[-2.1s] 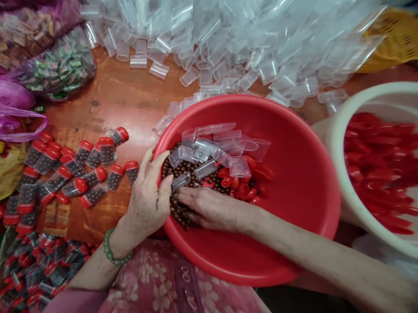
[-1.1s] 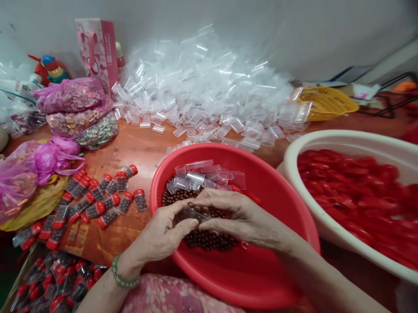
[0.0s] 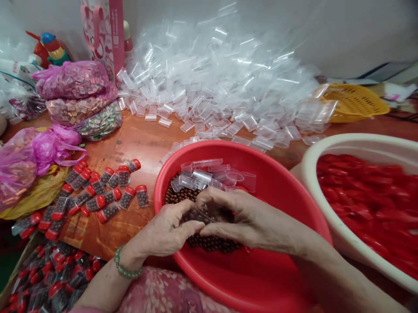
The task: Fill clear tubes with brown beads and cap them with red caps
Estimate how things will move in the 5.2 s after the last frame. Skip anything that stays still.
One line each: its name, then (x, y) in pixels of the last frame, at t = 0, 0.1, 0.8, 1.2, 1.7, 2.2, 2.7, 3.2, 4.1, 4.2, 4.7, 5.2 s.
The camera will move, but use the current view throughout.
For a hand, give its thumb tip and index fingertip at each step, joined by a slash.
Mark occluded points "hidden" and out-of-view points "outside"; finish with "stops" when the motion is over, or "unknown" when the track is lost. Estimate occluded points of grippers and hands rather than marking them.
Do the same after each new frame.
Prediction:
clear plastic tube: (197, 215) (196, 215) (194, 210) (191, 203) (200, 217) (200, 216) (200, 213) (201, 214) (193, 221) (195, 221) (218, 244) (224, 258)
red cap: hidden hidden hidden hidden hidden hidden (250, 228) (223, 230) (230, 240) (233, 248) (243, 221) (257, 246)
left hand: (203, 224)/(208, 223) (204, 224)/(209, 223) (205, 217)/(206, 214) (202, 216)/(204, 210) (211, 224)/(217, 220) (215, 220)/(214, 216) (214, 223)/(216, 219) (217, 223)/(220, 212) (217, 228)/(219, 216) (216, 227)/(218, 202) (232, 242)/(249, 219) (235, 260)/(268, 242)
right hand: (200, 225)/(204, 220) (199, 225)/(208, 223) (201, 217)/(224, 214) (218, 214)/(208, 217) (238, 227)/(231, 226) (245, 225)/(246, 223) (248, 226)/(251, 225) (227, 240)/(219, 218) (234, 243)/(222, 215) (236, 247)/(219, 220) (249, 226)/(235, 205) (253, 247)/(257, 238)

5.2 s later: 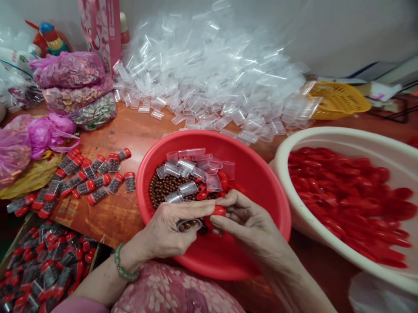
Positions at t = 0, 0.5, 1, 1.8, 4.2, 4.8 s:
clear plastic tube: (188, 225) (184, 231) (174, 225) (171, 212) (108, 185) (105, 162)
red cap: (216, 216) (209, 220) (184, 215) (179, 205) (110, 174) (111, 158)
left hand: (198, 227)/(224, 210) (222, 257)/(203, 248) (199, 249)/(185, 248) (202, 238)/(190, 229) (106, 164)/(116, 171) (99, 152)/(101, 149)
right hand: (211, 215)/(219, 210) (203, 224)/(206, 214) (185, 221)/(181, 219) (175, 225)/(174, 199) (173, 182)/(173, 180) (173, 193)/(174, 193)

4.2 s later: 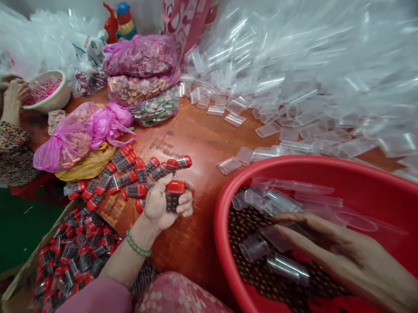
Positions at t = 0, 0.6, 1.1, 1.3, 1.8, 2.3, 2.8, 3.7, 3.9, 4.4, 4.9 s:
clear plastic tube: (173, 201) (163, 166) (157, 147) stops
red cap: (176, 187) (170, 161) (167, 147) stops
clear plastic tube: hidden (252, 230) (297, 237) (271, 229) (235, 231) (277, 238) (292, 261) (295, 249) (288, 244) (301, 265) (298, 261)
left hand: (171, 172)/(189, 187) (167, 156)/(166, 151) (171, 153)/(167, 144) (175, 161)/(173, 149) (221, 228)/(224, 199) (285, 257)/(293, 219) (300, 273)/(316, 253) (293, 261)/(307, 257) (316, 270)/(304, 248) (338, 305)/(349, 297) (338, 298)/(332, 284)
right hand: (276, 225)/(268, 217) (256, 231)/(252, 229) (301, 236)/(302, 241) (268, 227)/(267, 230) (238, 226)/(225, 225) (275, 224)/(255, 224) (331, 278)/(280, 223) (328, 273)/(336, 283) (329, 253)/(324, 259) (375, 284)/(357, 285) (341, 296)/(336, 306)

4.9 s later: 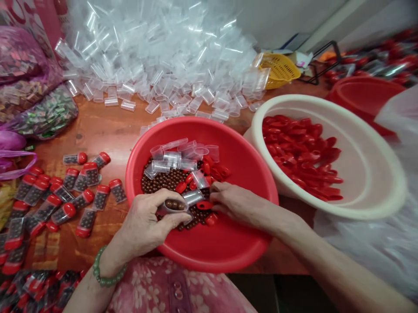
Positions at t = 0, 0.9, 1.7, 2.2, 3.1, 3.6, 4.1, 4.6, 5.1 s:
clear plastic tube: (173, 206) (162, 199) (161, 202) (167, 206) (170, 210) (178, 210) (111, 192) (70, 181) (68, 182)
red cap: hidden (188, 199) (198, 182) (169, 196) (161, 186) (176, 191) (140, 186) (74, 170) (73, 172)
left hand: (190, 216)/(188, 209) (184, 205)/(178, 200) (181, 205)/(181, 205) (194, 217)/(189, 226) (155, 177)/(178, 218) (165, 175)/(189, 191) (119, 184)/(130, 201) (86, 174)/(78, 162) (148, 190)/(153, 180)
right hand: (215, 203)/(216, 210) (189, 207)/(189, 197) (196, 184)/(194, 167) (182, 205)/(161, 202) (165, 214)/(155, 176) (171, 213)/(164, 183) unknown

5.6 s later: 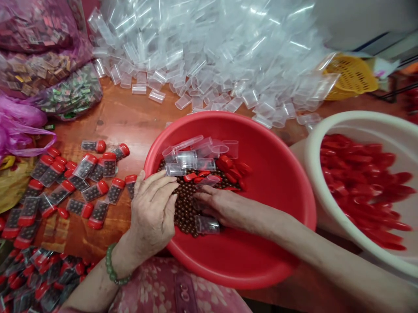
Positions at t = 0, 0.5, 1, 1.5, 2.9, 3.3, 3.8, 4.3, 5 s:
clear plastic tube: hidden hidden hidden (194, 210) (208, 220) (207, 214) (218, 220) (199, 206) (196, 205)
left hand: (172, 195)/(182, 187) (174, 196)/(183, 189) (172, 196)/(183, 189) (185, 219)/(184, 180) (220, 233)/(232, 216) (215, 225)/(222, 199) (227, 233)/(239, 227) (209, 216)/(214, 209) (213, 217)/(217, 208)

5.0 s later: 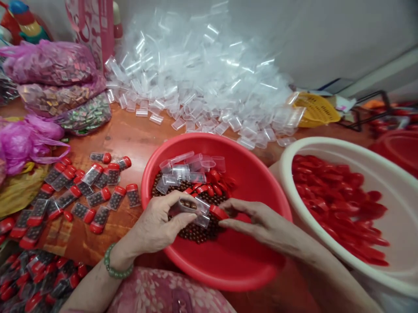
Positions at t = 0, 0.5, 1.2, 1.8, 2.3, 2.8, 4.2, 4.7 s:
clear plastic tube: (185, 206) (179, 211) (179, 210) (172, 203) (175, 201) (171, 201) hidden (68, 184)
red cap: (219, 213) (188, 198) (183, 200) (175, 195) (179, 191) (173, 189) hidden (71, 173)
left hand: (198, 215)/(202, 209) (199, 218)/(202, 209) (194, 218)/(192, 216) (189, 197)/(192, 209) (191, 201)/(191, 209) (192, 201)/(191, 206) (82, 163)/(86, 171) (151, 199)/(155, 186)
right hand: (216, 220)/(215, 218) (199, 207)/(192, 194) (199, 211)/(190, 203) (204, 212)/(193, 195) (183, 219)/(184, 186) (179, 211)/(178, 179) (201, 190)/(192, 188) (194, 190)/(192, 196)

